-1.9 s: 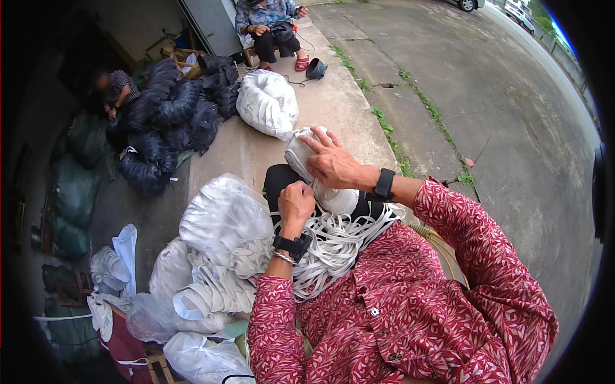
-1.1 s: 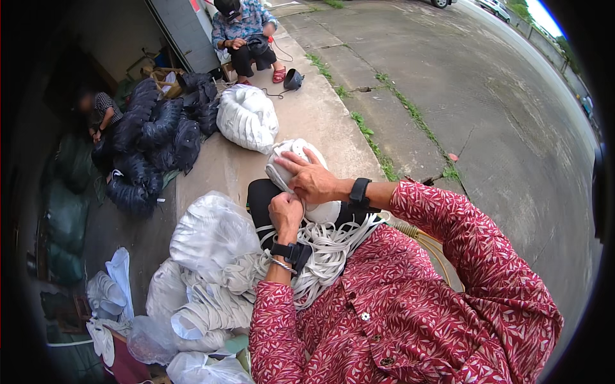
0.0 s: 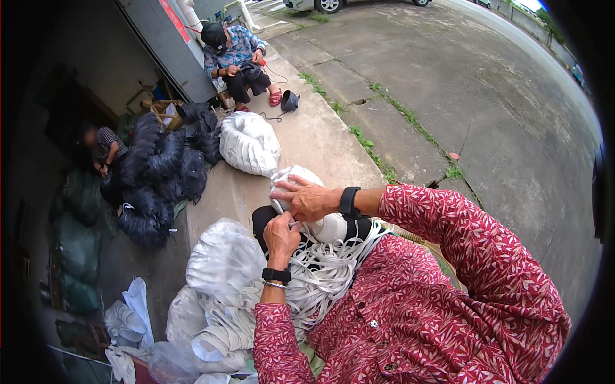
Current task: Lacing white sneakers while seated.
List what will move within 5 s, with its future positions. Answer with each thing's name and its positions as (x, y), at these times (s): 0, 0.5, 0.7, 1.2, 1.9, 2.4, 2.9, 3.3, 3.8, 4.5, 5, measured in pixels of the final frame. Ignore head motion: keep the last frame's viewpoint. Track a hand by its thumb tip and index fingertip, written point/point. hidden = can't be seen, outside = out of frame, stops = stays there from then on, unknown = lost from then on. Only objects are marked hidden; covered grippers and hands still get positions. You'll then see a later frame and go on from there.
white flat shoelace: (299, 226) (303, 225) (303, 227) (320, 225) (311, 207) (315, 206) (314, 207) (315, 210) (315, 207) (315, 212) (314, 217)
left hand: (299, 226)/(292, 223) (301, 224)/(296, 220) (297, 215)/(288, 204) (398, 259)/(386, 263) (310, 211)/(310, 198) (307, 213)/(312, 197) (304, 213)/(309, 194) (309, 211)/(316, 203) (309, 209)/(313, 200) (308, 209)/(309, 206) (308, 204)/(313, 201)
right hand: (299, 221)/(295, 215) (283, 178)/(283, 177) (285, 172)/(285, 172) (309, 195)/(310, 192) (328, 200)/(316, 197) (328, 203)/(319, 196) (327, 205)/(322, 199) (326, 207)/(323, 201) (328, 206)/(321, 199) (321, 204)/(316, 198) (314, 200)/(314, 196)

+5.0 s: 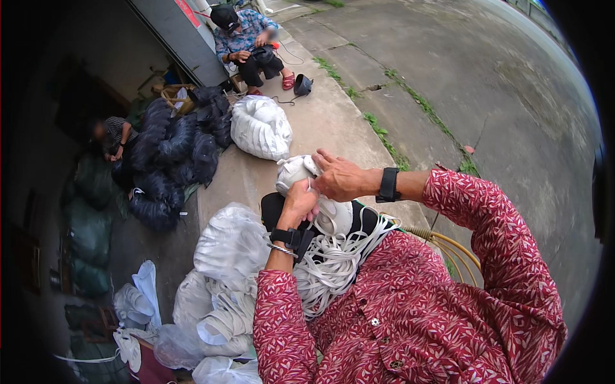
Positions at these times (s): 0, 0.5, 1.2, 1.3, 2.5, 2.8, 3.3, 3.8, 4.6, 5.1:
white flat shoelace: (322, 206) (324, 201) (319, 194) (319, 195) (305, 199) (303, 205) (307, 197) (263, 150) (278, 148) (282, 206)
left hand: (316, 193)/(322, 190) (335, 204)/(323, 214) (300, 203)/(307, 200) (298, 203)/(305, 199) (290, 189)/(290, 185) (294, 186)/(292, 191) (292, 199)/(292, 199) (362, 237)/(351, 207) (305, 185)/(315, 184) (231, 185)/(244, 186)
right hand: (323, 189)/(322, 185) (325, 186)/(326, 177) (319, 167)/(315, 161) (319, 169)/(315, 165) (302, 194)/(303, 190) (303, 199)/(303, 196) (296, 170)/(297, 171) (211, 112)/(218, 119) (233, 55)/(233, 64) (298, 206)/(298, 213)

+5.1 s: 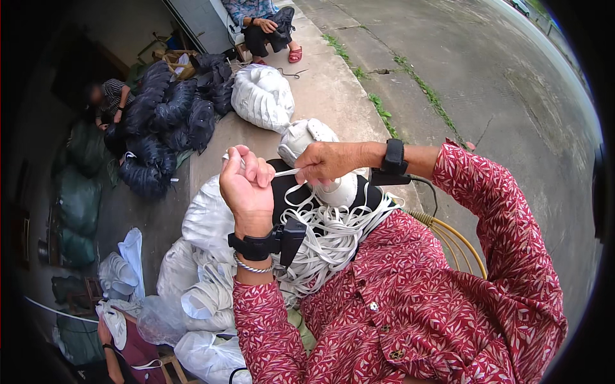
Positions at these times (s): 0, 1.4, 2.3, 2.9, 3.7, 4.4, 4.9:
white flat shoelace: (286, 173) (300, 148) (310, 155) (312, 154) (275, 77) (290, 150) (291, 150)
left hand: (234, 145)/(249, 147) (310, 177)/(307, 180) (301, 174)/(303, 177) (297, 177)/(302, 178) (362, 209)/(361, 191) (332, 190)/(334, 181) (320, 175)/(318, 165)
right hand: (303, 175)/(301, 182) (290, 88)/(288, 101) (306, 118)/(311, 121) (306, 116)/(310, 121) outside (288, 113)/(290, 123) (285, 115)/(283, 123)

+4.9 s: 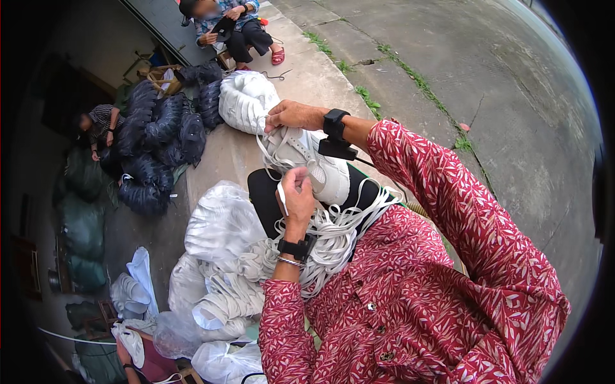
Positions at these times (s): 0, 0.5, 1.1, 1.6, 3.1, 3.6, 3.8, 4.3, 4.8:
white flat shoelace: (277, 157) (272, 161) (272, 160) (270, 160) (258, 135) (255, 140) (214, 118) (236, 132) (240, 136)
left hand: (308, 179)/(306, 169) (308, 170)/(303, 171) (307, 173)/(300, 172) (296, 173)/(293, 177) (289, 181)/(286, 182) (336, 205)/(332, 181) (341, 209)/(334, 182) (298, 176)/(296, 172) (292, 182)/(289, 180)
right hand: (267, 123)/(266, 131) (268, 131)/(267, 139) (267, 131)/(267, 139) (269, 125)/(269, 134) (235, 63)/(230, 76) (202, 62)/(198, 78) (145, 52)/(140, 70) (177, 66)/(174, 84) (192, 72)/(189, 89)

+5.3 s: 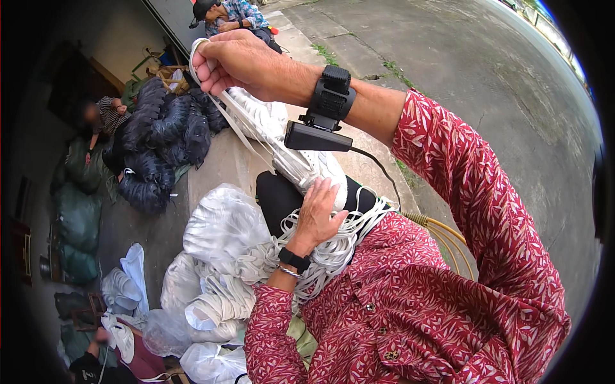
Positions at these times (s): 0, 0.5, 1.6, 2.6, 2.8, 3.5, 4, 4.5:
white flat shoelace: (254, 127) (252, 118) (245, 187) (313, 169) (314, 171) (320, 172) (314, 173) (314, 173)
left hand: (340, 206)/(334, 186) (326, 196)/(322, 181) (183, 173)/(195, 164) (187, 289)/(188, 289) (185, 310)/(184, 311) (229, 216)/(232, 214) (289, 185)/(291, 188) (295, 181)/(292, 184)
right hand: (203, 50)/(197, 68) (203, 29)/(200, 48) (302, 190)/(288, 185) (466, 46)/(461, 42) (496, 61)/(492, 57) (476, 109)/(472, 110) (338, 150)/(338, 156) (324, 160)/(327, 168)

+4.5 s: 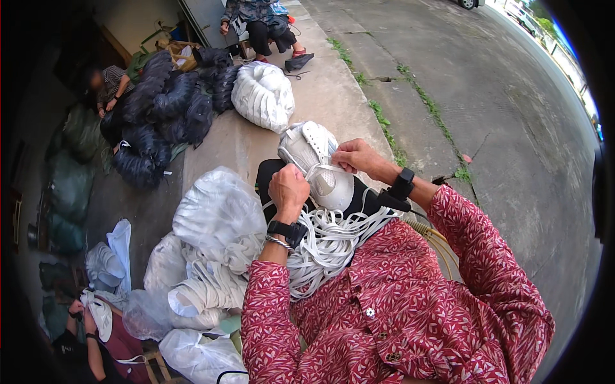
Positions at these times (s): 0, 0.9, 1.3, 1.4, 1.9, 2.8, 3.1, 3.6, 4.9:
white flat shoelace: (321, 168) (313, 173) (305, 184) (305, 185) (319, 166) (331, 185) (328, 173) (326, 171) (275, 180)
left hand: (300, 173)/(297, 176) (297, 177)/(294, 171) (290, 179)/(296, 169) (292, 181)/(295, 169) (301, 178)/(298, 167) (394, 209)/(389, 210) (325, 171)/(323, 170) (321, 161)/(324, 159) (221, 178)/(222, 179)
right hand: (334, 156)/(335, 164) (327, 156)/(332, 155) (303, 168)/(299, 162) (302, 171)/(298, 164) (319, 135)/(319, 132) (317, 151)/(313, 145) (339, 157)/(325, 150) (333, 156)/(321, 148) (308, 172)/(309, 174)

